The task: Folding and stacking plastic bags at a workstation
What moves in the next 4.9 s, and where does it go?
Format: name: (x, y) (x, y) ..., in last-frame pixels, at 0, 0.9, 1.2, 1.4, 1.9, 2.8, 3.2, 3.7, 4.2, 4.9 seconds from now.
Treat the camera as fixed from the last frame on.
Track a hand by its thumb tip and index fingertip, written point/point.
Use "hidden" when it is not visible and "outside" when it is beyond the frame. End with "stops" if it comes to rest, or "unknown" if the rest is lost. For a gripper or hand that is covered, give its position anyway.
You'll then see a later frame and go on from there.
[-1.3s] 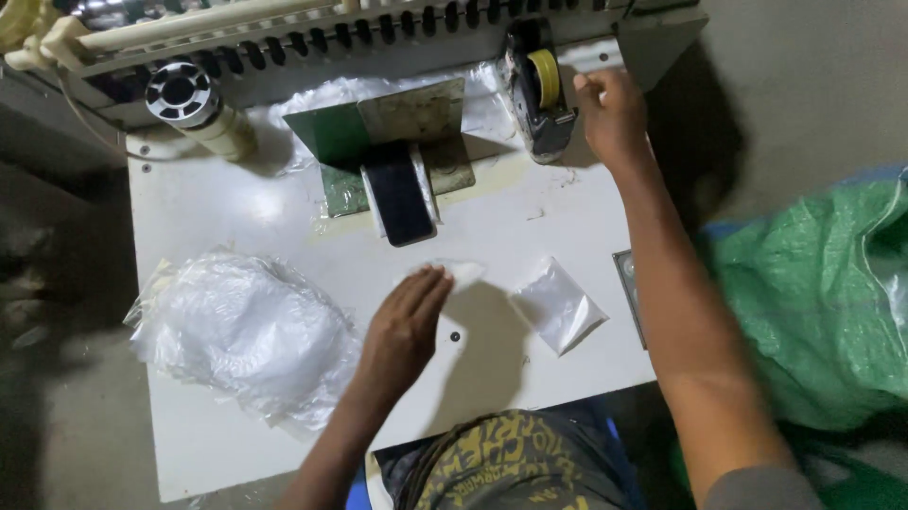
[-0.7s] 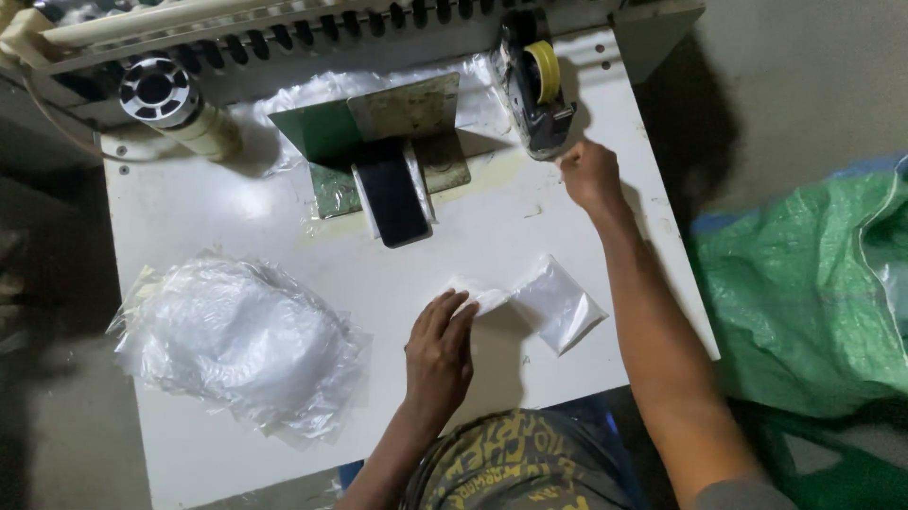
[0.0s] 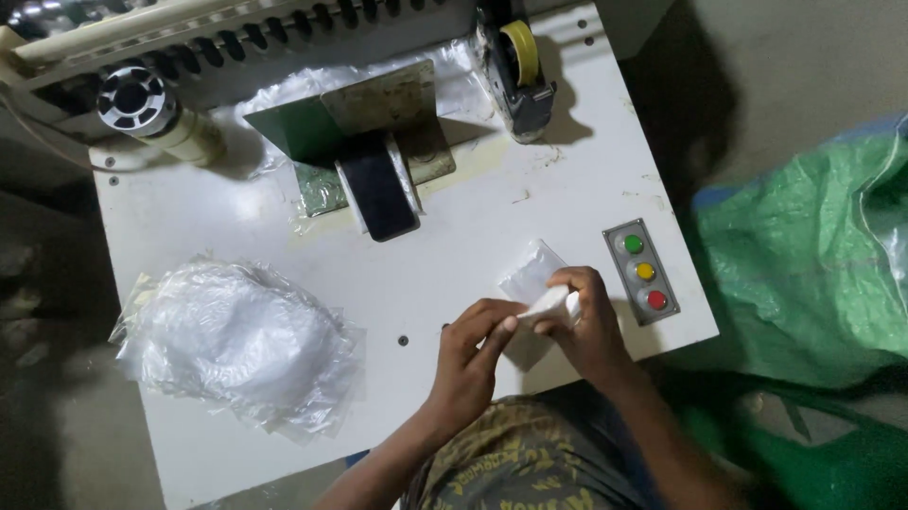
loose clear plastic bag: hidden hidden hidden hidden hidden (295, 53) (332, 41) (423, 263) (423, 330) (365, 502)
left hand: (509, 315)/(529, 314) (386, 263)/(384, 233) (237, 197)/(236, 182) (175, 184)/(188, 161) (220, 109)/(245, 98) (187, 88)/(227, 86) (248, 92)/(224, 75) (404, 283)/(411, 265) (399, 300)/(372, 337) (343, 506)/(360, 492)
right hand: (539, 332)/(556, 283) (818, 257)/(821, 242) (637, 264)/(634, 239) (623, 257)/(627, 241) (471, 57)/(468, 42) (454, 24)/(447, 32) (412, 49)/(420, 31) (444, 283)/(435, 273) (627, 315)/(652, 282) (426, 356)/(410, 336)

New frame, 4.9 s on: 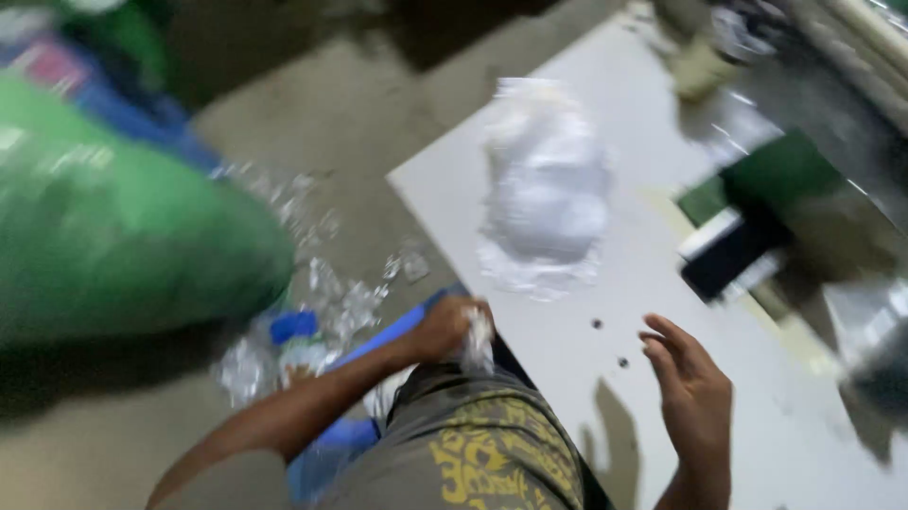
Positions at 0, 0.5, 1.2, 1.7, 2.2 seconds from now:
left hand: (461, 322)/(481, 332) outside (643, 363)/(678, 328) (690, 435)/(746, 394) (667, 416)/(718, 379)
right hand: (652, 349)/(655, 325) (677, 327)/(674, 301) outside outside outside

